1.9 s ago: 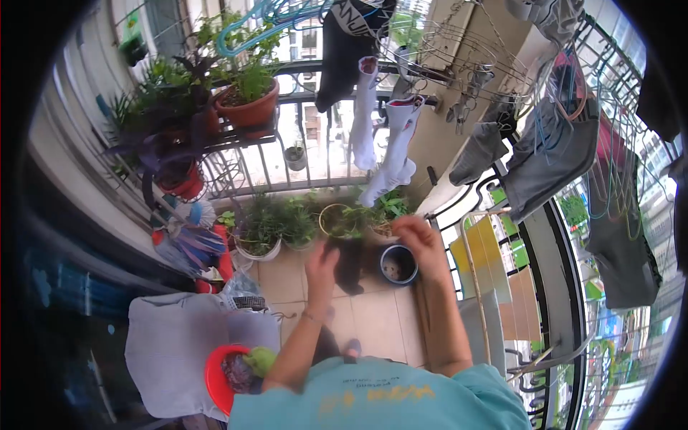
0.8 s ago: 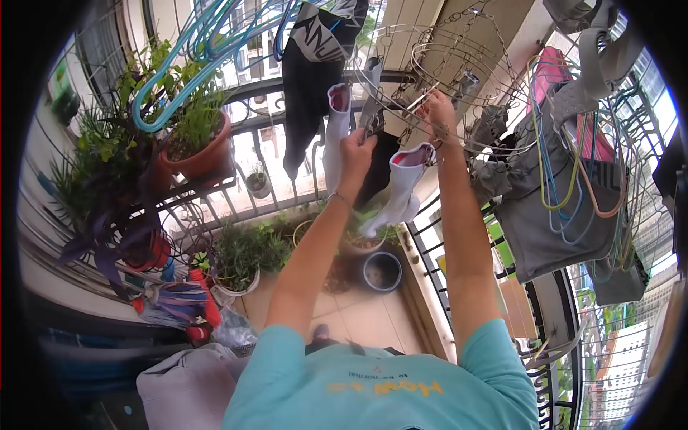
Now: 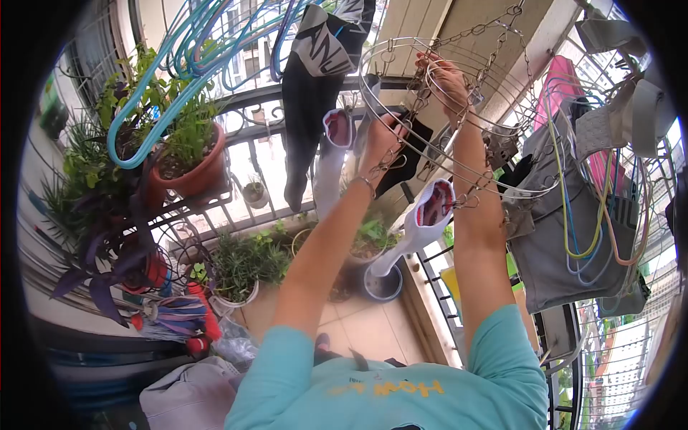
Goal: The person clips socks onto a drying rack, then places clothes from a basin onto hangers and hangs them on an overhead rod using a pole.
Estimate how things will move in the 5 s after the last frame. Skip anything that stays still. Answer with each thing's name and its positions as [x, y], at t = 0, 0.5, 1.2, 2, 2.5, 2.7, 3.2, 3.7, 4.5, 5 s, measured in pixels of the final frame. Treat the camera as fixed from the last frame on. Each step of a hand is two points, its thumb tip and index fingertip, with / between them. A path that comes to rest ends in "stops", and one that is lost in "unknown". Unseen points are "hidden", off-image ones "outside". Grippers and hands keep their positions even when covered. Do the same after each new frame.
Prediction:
black sock: [404, 150] [409, 134] [411, 148] [418, 145] [421, 124] [423, 110] hidden hidden hidden hidden
round metal clip drying rack: [451, 107] [457, 117] [463, 135] [460, 128] [460, 133] hidden hidden hidden hidden hidden
left hand: [406, 126]/[405, 121] [406, 107]/[411, 102] [411, 117]/[415, 114] [425, 116]/[423, 109] [412, 148]/[405, 131] [374, 215]/[370, 207] outside outside outside outside
right hand: [420, 72]/[419, 63] [437, 74]/[428, 68] [450, 99]/[441, 93] [470, 111]/[442, 103] [448, 112]/[446, 95] [437, 151]/[438, 136] [361, 339]/[358, 337] [333, 392]/[329, 387] outside outside

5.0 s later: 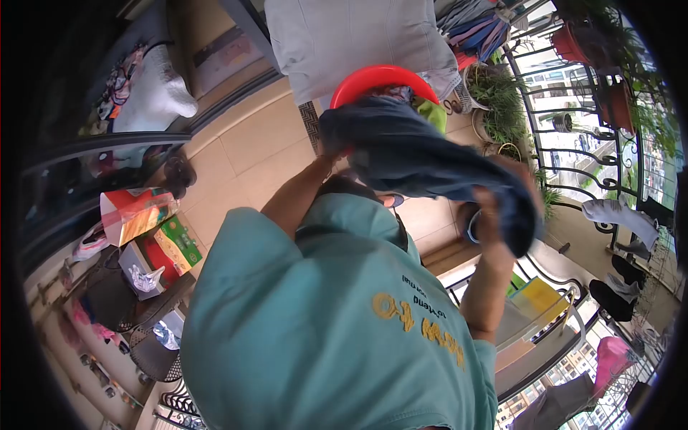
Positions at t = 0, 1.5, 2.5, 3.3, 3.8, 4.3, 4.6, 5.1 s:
blue jeans: [425, 156] [582, 294] [548, 353] [554, 306] [567, 296] [559, 285] [544, 273] [530, 277]
left hand: [351, 136]/[341, 136] [553, 255]/[557, 238] [582, 299]/[583, 290] [578, 272]/[573, 281] [583, 268]/[580, 279] [566, 293]/[570, 298] [537, 290]/[544, 290] [546, 257]/[537, 249]
right hand: [465, 184]/[484, 161] [633, 377]/[638, 367] [544, 416]/[555, 406] [514, 329]/[533, 317] [519, 305]/[523, 299] [527, 278]/[527, 276] [521, 295]/[521, 292] [540, 295]/[535, 296]

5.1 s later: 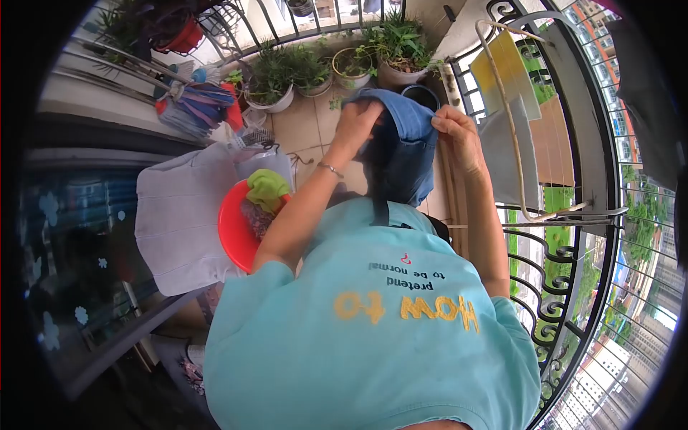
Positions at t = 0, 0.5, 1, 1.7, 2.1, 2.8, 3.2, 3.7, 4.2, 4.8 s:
blue jeans: [400, 140] [396, 133] [376, 80] [376, 76] [386, 73] [385, 65] [413, 74] [441, 83] [473, 98] [456, 135]
light teal clothes hanger: hidden hidden hidden hidden hidden [613, 80] [487, 117] [401, 148] [404, 162] [418, 61]
left hand: [382, 104]/[382, 106] [376, 81]/[399, 93] [322, 42]/[349, 40] [301, 38]/[338, 21] [323, 41]/[354, 27] [335, 31]/[362, 22] [354, 30]/[381, 27] [392, 69]/[416, 63] [432, 72]/[465, 81] [430, 177]/[425, 173]
right hand: [438, 120]/[439, 128] [424, 76]/[422, 82] [493, 45]/[484, 46] unknown

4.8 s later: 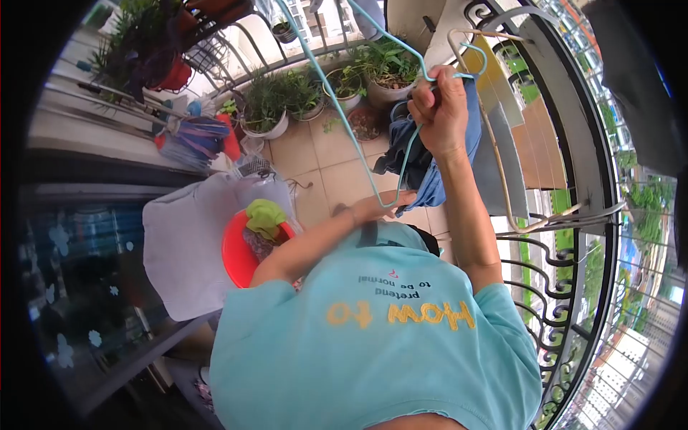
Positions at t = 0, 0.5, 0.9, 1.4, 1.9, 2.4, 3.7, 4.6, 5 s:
blue jeans: [430, 156] [401, 153] [376, 147] [316, 134] [350, 136] [435, 152] [307, 343] outside hidden
light teal clothes hanger: [376, 91] [356, 118] [368, 127] [364, 120] [383, 131] [401, 141] [352, 192] [296, 224] [344, 391]
forked metal clothes pole: [532, 229] [532, 229] [532, 229] [532, 229] [532, 229] [532, 229] [488, 177] [454, 347] [418, 312]
left hand: [413, 199]/[411, 193] [403, 172]/[387, 150] [334, 122]/[335, 121] [248, 105]/[245, 104] [322, 135]/[316, 123] [355, 140]/[345, 143] [272, 186]/[262, 185] [216, 208]/[202, 228] [143, 282]/[146, 263]
right hand: [446, 72]/[434, 77] [429, 88]/[420, 101] [434, 95]/[426, 108] [401, 97]/[404, 99] [384, 125]/[388, 125] [447, 171]/[451, 147] [423, 223]/[426, 234] [420, 360]/[422, 346] [408, 350]/[395, 342]

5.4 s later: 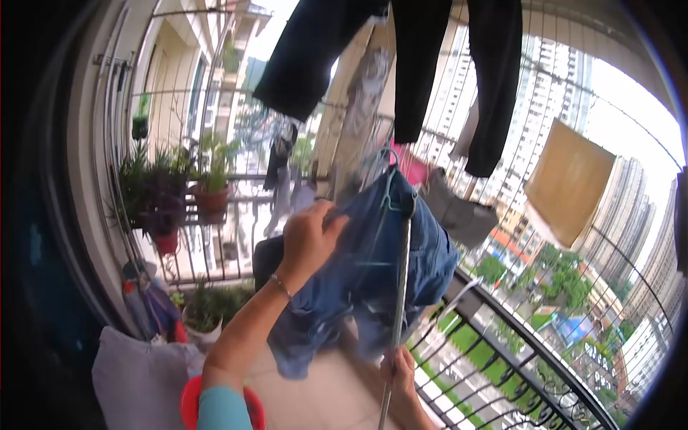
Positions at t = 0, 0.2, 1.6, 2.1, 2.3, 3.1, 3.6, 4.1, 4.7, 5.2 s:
blue jeans: [360, 263] [386, 225] hidden hidden hidden hidden hidden hidden hidden hidden
light teal clothes hanger: [385, 224] [433, 165] hidden hidden hidden hidden hidden hidden hidden hidden
forked metal clothes pole: [401, 296] [439, 260] [571, 95] [545, 47] [528, 65] [459, 246] [436, 376] [451, 371] [440, 364] [431, 367]
left hand: [345, 218]/[332, 211] [324, 231]/[304, 205] [433, 307]/[435, 304] [378, 346]/[379, 352] [354, 355]/[355, 360] [287, 407]/[288, 411] [266, 415]/[268, 419] outside outside [227, 411]/[209, 410]
right hand: [401, 349]/[390, 356] [427, 317]/[414, 323] [558, 126]/[544, 139] [528, 43]/[528, 61] [510, 74]/[508, 93] [393, 336]/[397, 331] [432, 368]/[433, 368] [430, 375]/[433, 373] [427, 368]/[431, 365] [417, 372]/[419, 377]

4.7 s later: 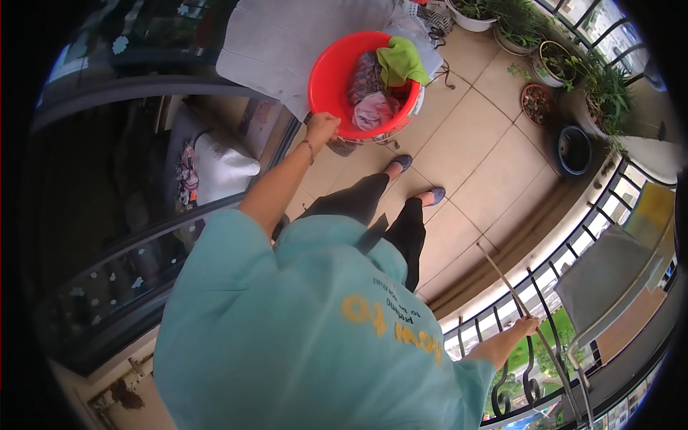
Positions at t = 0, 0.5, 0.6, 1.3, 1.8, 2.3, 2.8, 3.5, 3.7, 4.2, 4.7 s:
green garment: [401, 61] [401, 61] [401, 61] [397, 62] [368, 58] [418, 54] [465, 163] [469, 146] [474, 190] [513, 179] [521, 195]
dark floral patterned garment: [367, 77] [368, 71] [371, 72] [374, 76] [377, 91] stops
left hand: [340, 120]/[339, 123] [371, 86]/[355, 72] [376, 88]/[359, 74] [367, 88]/[363, 85] [410, 108]/[410, 110] [397, 76]/[401, 77] [383, 97]/[391, 85] [488, 257]/[510, 231] [486, 236]/[482, 202] [511, 213]/[523, 189] [417, 132]/[425, 136]
right hand: [533, 313]/[535, 317] [526, 305]/[520, 308] [514, 272]/[511, 271] [403, 66]/[406, 47] [366, 48]/[368, 46] unknown

